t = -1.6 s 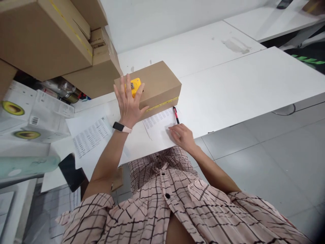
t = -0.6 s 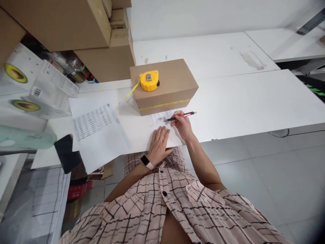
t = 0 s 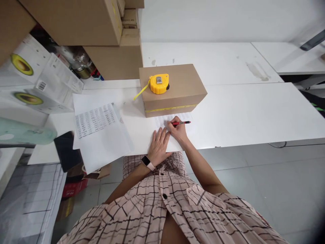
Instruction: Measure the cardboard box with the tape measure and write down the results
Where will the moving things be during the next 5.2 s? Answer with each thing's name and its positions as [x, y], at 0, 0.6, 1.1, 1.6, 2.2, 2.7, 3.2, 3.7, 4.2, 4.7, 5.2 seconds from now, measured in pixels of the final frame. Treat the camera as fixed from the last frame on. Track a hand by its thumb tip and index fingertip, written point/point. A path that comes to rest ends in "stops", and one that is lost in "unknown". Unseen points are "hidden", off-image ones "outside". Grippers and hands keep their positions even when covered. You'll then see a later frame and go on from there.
yellow tape measure: [159, 83] [159, 83] [159, 83] [159, 83] [159, 83] [159, 83] [159, 83] [159, 83] [158, 96] [171, 148] [120, 104]
red and black pen: [179, 123] [178, 122] [178, 122] [177, 123] [178, 122] [178, 122] [185, 123] [201, 154] [214, 136] stops
right hand: [168, 122]/[172, 125] [167, 123]/[172, 126] [168, 123]/[172, 126] [168, 123]/[172, 125] [169, 122]/[173, 125] [169, 122]/[173, 125] [174, 120]/[177, 123] [194, 136]/[191, 132] [211, 128]/[210, 119] [202, 141]/[184, 141] [234, 104]/[225, 116]

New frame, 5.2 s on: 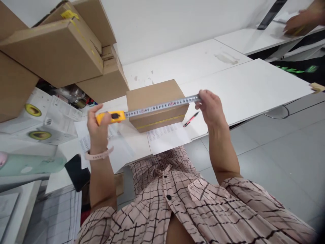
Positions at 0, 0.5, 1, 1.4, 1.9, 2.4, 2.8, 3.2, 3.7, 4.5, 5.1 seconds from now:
yellow tape measure: [112, 117] [113, 107] [118, 111] [173, 153] [175, 145] [137, 143] [121, 116] [144, 124] [167, 144] [165, 146] [159, 150]
small cardboard box with yellow tape: [157, 106] [157, 106] [157, 106] [157, 106] [157, 106] [157, 106] [155, 103] [151, 95] [149, 94] [149, 95] [152, 108]
left hand: [111, 113]/[104, 107] [110, 100]/[108, 102] [118, 108]/[114, 104] [170, 151]/[175, 143] [173, 139]/[175, 137] [142, 142]/[133, 131] [122, 112]/[118, 108] [149, 122]/[143, 114] [172, 141]/[168, 137] [171, 149]/[165, 137] [165, 156]/[158, 144]
right hand: [197, 91]/[197, 102] [177, 88]/[180, 94] [180, 80]/[185, 87] [153, 77]/[158, 82] [154, 83]/[160, 87] [197, 72]/[187, 81] [174, 74]/[174, 80] [162, 65]/[161, 76] [154, 61]/[158, 72] [154, 62]/[159, 71] [163, 103]/[167, 102]

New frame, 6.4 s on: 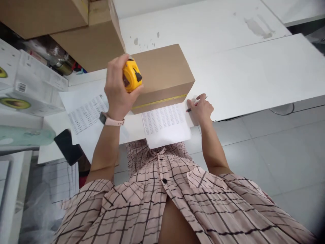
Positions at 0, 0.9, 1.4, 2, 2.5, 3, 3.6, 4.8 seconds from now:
yellow tape measure: [132, 75] [136, 67] stops
red and black pen: [196, 104] [194, 118] [176, 114] [175, 115] [175, 114] [176, 113] [175, 114] [174, 111]
left hand: [144, 85]/[128, 59] [166, 141]/[160, 119] [165, 134]/[164, 120] stops
right hand: [191, 100]/[197, 99] [200, 109]/[187, 113] [164, 112]/[170, 116] [165, 114]/[171, 119] [165, 113]/[172, 118] [166, 113]/[172, 118] [165, 115]/[170, 113] [167, 115]/[171, 117]

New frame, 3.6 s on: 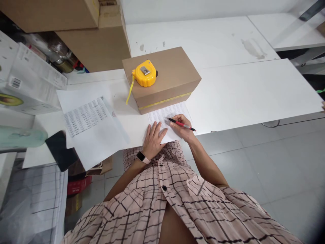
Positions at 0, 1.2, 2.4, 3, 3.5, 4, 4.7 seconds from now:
yellow tape measure: [146, 74] [146, 74] [145, 74] [172, 121] [113, 96] [111, 77] [172, 143]
red and black pen: [181, 124] [180, 121] [210, 119] stops
left hand: [167, 142]/[166, 129] [167, 141]/[166, 129] [154, 90]/[145, 73] [183, 133]/[175, 108] [124, 98]/[111, 82] [115, 74]/[110, 71] [185, 150]/[179, 134]
right hand: [169, 123]/[173, 121] [170, 122]/[174, 125] [206, 116]/[199, 107] [193, 114]/[181, 113] [216, 57]/[219, 57] [187, 62]/[187, 65] [169, 50]/[168, 56]

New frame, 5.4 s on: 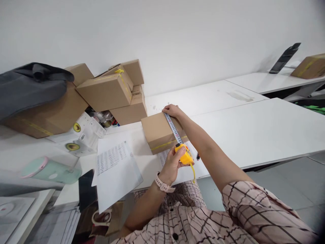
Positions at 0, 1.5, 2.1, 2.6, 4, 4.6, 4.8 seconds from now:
yellow tape measure: [184, 155] [169, 153] [174, 157] [166, 172] [153, 165] [153, 125] [153, 125]
small cardboard box with yellow tape: [164, 132] [163, 117] [161, 118] [164, 129] stops
left hand: [186, 146]/[186, 148] [174, 152]/[169, 147] [180, 157]/[175, 151] [172, 178]/[163, 164] [162, 174]/[140, 150] [160, 144]/[157, 135] [178, 179]/[177, 170]
right hand: [163, 111]/[164, 114] [168, 97]/[168, 102] [163, 100]/[170, 103] [171, 111]/[174, 112] [204, 147]/[206, 156] [209, 149]/[206, 147] [202, 159]/[206, 157]

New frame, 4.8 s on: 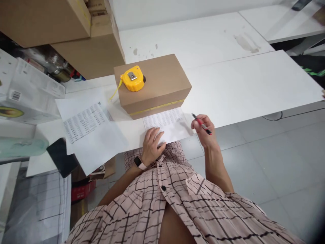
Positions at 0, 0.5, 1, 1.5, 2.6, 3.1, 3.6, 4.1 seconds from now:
red and black pen: [202, 124] [178, 121] stops
right hand: [193, 122]/[196, 120] [166, 121]/[170, 125] [167, 124]/[172, 127] [166, 125]/[171, 128] [168, 126]/[172, 127] stops

